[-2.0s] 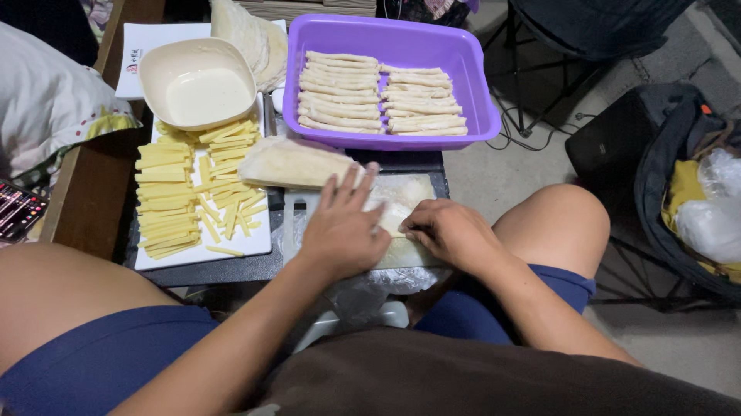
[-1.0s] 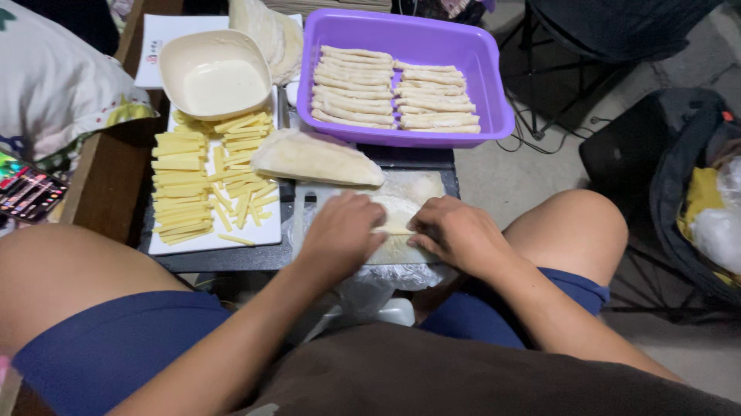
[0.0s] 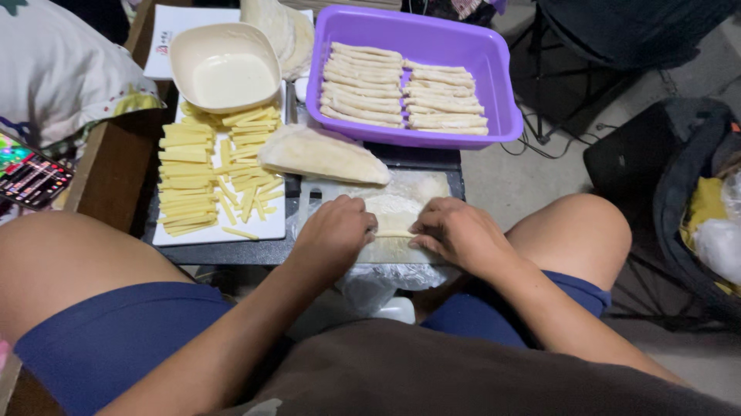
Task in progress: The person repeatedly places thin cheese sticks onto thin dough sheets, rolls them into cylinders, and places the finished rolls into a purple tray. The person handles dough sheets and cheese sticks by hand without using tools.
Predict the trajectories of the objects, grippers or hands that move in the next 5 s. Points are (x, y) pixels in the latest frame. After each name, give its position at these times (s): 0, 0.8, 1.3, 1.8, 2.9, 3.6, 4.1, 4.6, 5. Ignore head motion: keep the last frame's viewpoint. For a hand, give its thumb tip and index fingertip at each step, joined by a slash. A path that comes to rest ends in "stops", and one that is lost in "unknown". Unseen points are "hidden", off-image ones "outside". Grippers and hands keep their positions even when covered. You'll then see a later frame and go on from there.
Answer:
dough sheet rolled around cheese: (394, 222) (392, 220) (390, 218) (389, 217) (393, 195) (419, 187) (444, 112) hidden hidden
folded stack of dough sheets: (322, 156) (322, 156) (322, 156) (322, 156) (322, 156) (322, 156) (322, 156) (322, 156) (286, 156)
left hand: (374, 238)/(372, 231) (367, 238)/(360, 227) (365, 220)/(364, 219) (361, 221)/(357, 218) (383, 213)/(385, 192) (407, 174)/(409, 186) (422, 112)/(423, 101) (331, 170)/(325, 164) (255, 163)/(255, 155)
right hand: (414, 243)/(418, 231) (415, 240)/(414, 223) (422, 228)/(413, 219) (423, 228)/(416, 219) (404, 222)/(399, 180) (438, 194)/(431, 178) (465, 122)/(465, 103) (340, 155)/(338, 141) (293, 165)/(297, 159)

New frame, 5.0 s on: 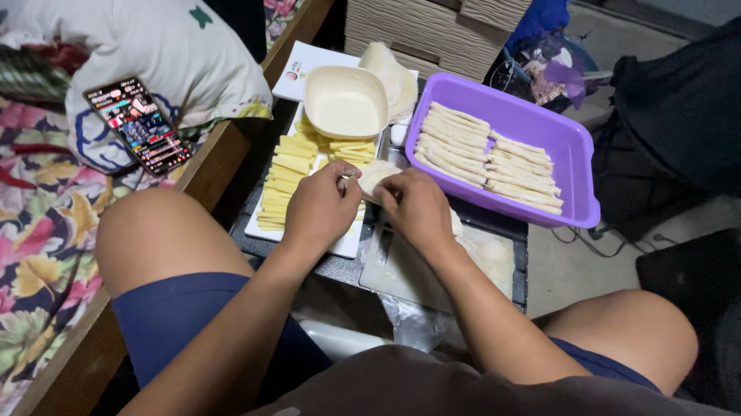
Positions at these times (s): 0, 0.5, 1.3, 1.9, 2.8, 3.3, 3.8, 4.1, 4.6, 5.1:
thin dough sheet: (376, 177) (377, 173) (377, 172) (380, 172) (401, 186) (341, 148) (289, 143) (324, 193) (394, 220) (406, 267)
folded stack of dough sheets: (384, 185) (383, 180) (386, 190) (389, 192) (439, 189) (397, 199) (364, 184) (372, 178) (370, 183) (367, 189)
left hand: (355, 184)/(354, 177) (370, 187)/(372, 181) (378, 178)/(379, 190) (379, 183)/(384, 194) (371, 166)/(368, 169) (319, 98)/(315, 104) (256, 90)/(256, 98) (296, 134)/(294, 134) (393, 195)/(378, 160) (405, 230)/(405, 238)
right hand: (380, 193)/(384, 188) (380, 190)/(384, 185) (389, 184)/(391, 184) (391, 184)/(391, 192) (503, 162)/(489, 164) (444, 122)/(434, 127) (359, 222)/(385, 191) (385, 206)/(384, 168) (411, 218)/(387, 200) (415, 237)/(401, 234)

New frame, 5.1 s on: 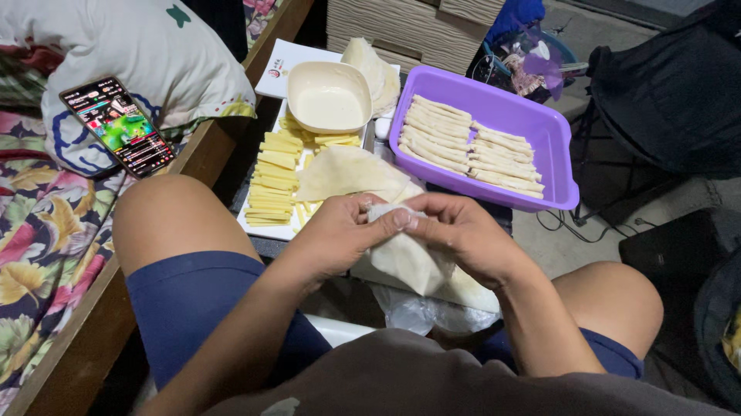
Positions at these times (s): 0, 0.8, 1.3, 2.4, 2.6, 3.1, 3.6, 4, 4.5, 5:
thin dough sheet: (405, 252) (402, 266) (446, 258) (434, 261) stops
left hand: (403, 215)/(403, 224) (380, 242)/(366, 238) (426, 236)/(411, 230) (359, 134)/(343, 129) (357, 128)/(344, 134) (409, 169)/(425, 182) (465, 278)/(476, 264) (474, 275)/(484, 260) (399, 163)/(393, 149) (367, 129)/(339, 134)
right hand: (412, 222)/(399, 221) (436, 269)/(431, 271) (482, 266)/(484, 271) (372, 166)/(374, 169) (390, 178)/(389, 181) (503, 215)/(498, 213) (522, 232)/(520, 221) (516, 234)/(517, 222) (458, 202)/(455, 192) (401, 179)/(400, 168)

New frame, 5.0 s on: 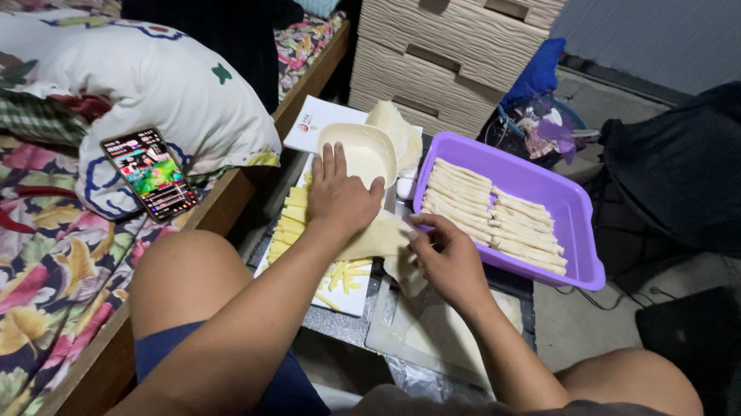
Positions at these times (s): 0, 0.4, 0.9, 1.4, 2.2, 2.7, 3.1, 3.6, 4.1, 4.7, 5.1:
left hand: (379, 182)/(349, 184) (373, 171)/(361, 167) (415, 215)/(424, 228) (467, 319)/(474, 291) (453, 311)/(449, 278) (385, 253)/(376, 247) (364, 186)/(348, 174) (354, 163)/(350, 163) (351, 162)/(358, 169) (407, 335)/(407, 323) (434, 334)/(427, 292)
right hand: (413, 237)/(411, 224) (437, 244)/(436, 230) (515, 279)/(515, 262) (530, 286)/(533, 269) (518, 289)/(521, 271) (467, 280)/(468, 257) (397, 246)/(397, 224) (430, 252)/(434, 233) (466, 284)/(469, 263) (495, 301)/(499, 280) (501, 305)/(504, 285)

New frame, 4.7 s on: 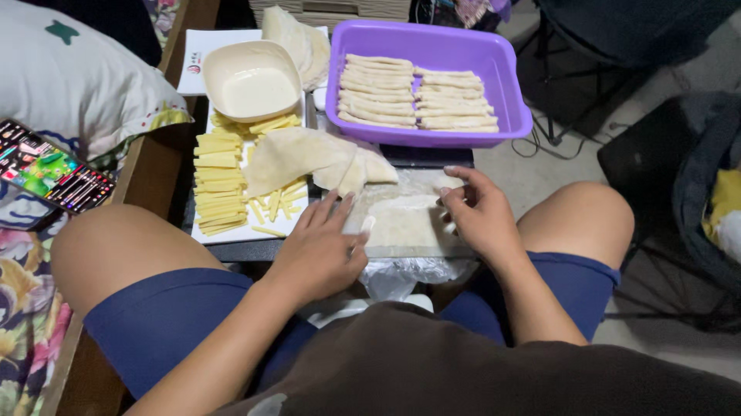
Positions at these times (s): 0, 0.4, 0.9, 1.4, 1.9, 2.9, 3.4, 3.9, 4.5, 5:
thin yellow cheese stick: hidden hidden hidden hidden hidden (215, 173) (279, 184) (299, 189) (347, 191) (344, 194)
thin yellow cheese stick: hidden hidden hidden hidden hidden (234, 185) (291, 182) (331, 199) (391, 215) (387, 215)
left hand: (361, 249)/(364, 240) (392, 242)/(380, 207) (376, 255)/(367, 240) (320, 237)/(317, 240) (199, 184)/(202, 181) (206, 165)/(222, 182) (283, 196)/(287, 196) (302, 202)/(290, 196) (341, 199)/(337, 197) (340, 203)/(334, 197)
right hand: (443, 194)/(445, 174) (449, 196)/(451, 178) (443, 195)/(444, 178) (385, 206)/(384, 189) (242, 190)/(232, 173) (231, 178)/(231, 192) (287, 182)/(285, 193) (319, 181)/(318, 188) (385, 214)/(385, 214) (381, 213)/(385, 213)

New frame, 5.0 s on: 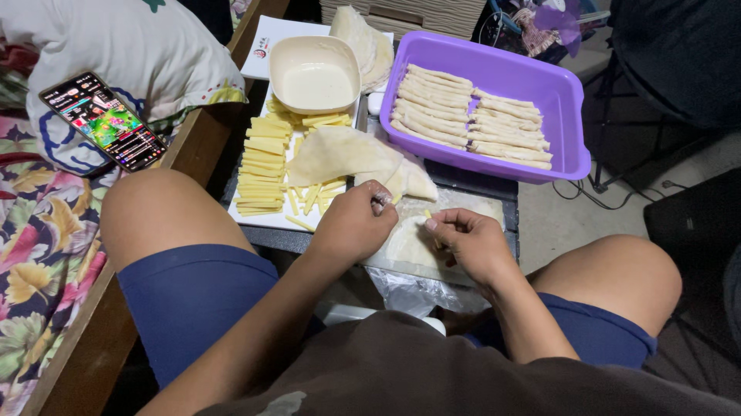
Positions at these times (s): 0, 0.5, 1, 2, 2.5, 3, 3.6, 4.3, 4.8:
thin dough sheet: (415, 240) (415, 240) (415, 240) (415, 240) (415, 240) (415, 240) (415, 240) (415, 240) (436, 235)
thin yellow cheese stick: (396, 199) (403, 207) (402, 210) (398, 205) (432, 235) (431, 241) (434, 249) stops
thin yellow cheese stick: (433, 228) (437, 231) (434, 233) (446, 231) (479, 234) (459, 247) (450, 253) (461, 255) hidden
left hand: (391, 208)/(384, 200) (398, 214)/(389, 206) (396, 217)/(388, 208) (391, 212)/(384, 204) (426, 235)/(421, 229) (425, 241)/(421, 236) (432, 254)/(430, 243) (387, 216)/(379, 210) (399, 238)/(383, 236)
right hand: (428, 224)/(430, 225) (436, 227)/(435, 229) (434, 230)/(434, 231) (445, 225)/(447, 221) (488, 234)/(488, 230) (463, 254)/(466, 246) (459, 259)/(464, 249) (484, 235)/(484, 229) (433, 252)/(433, 246)

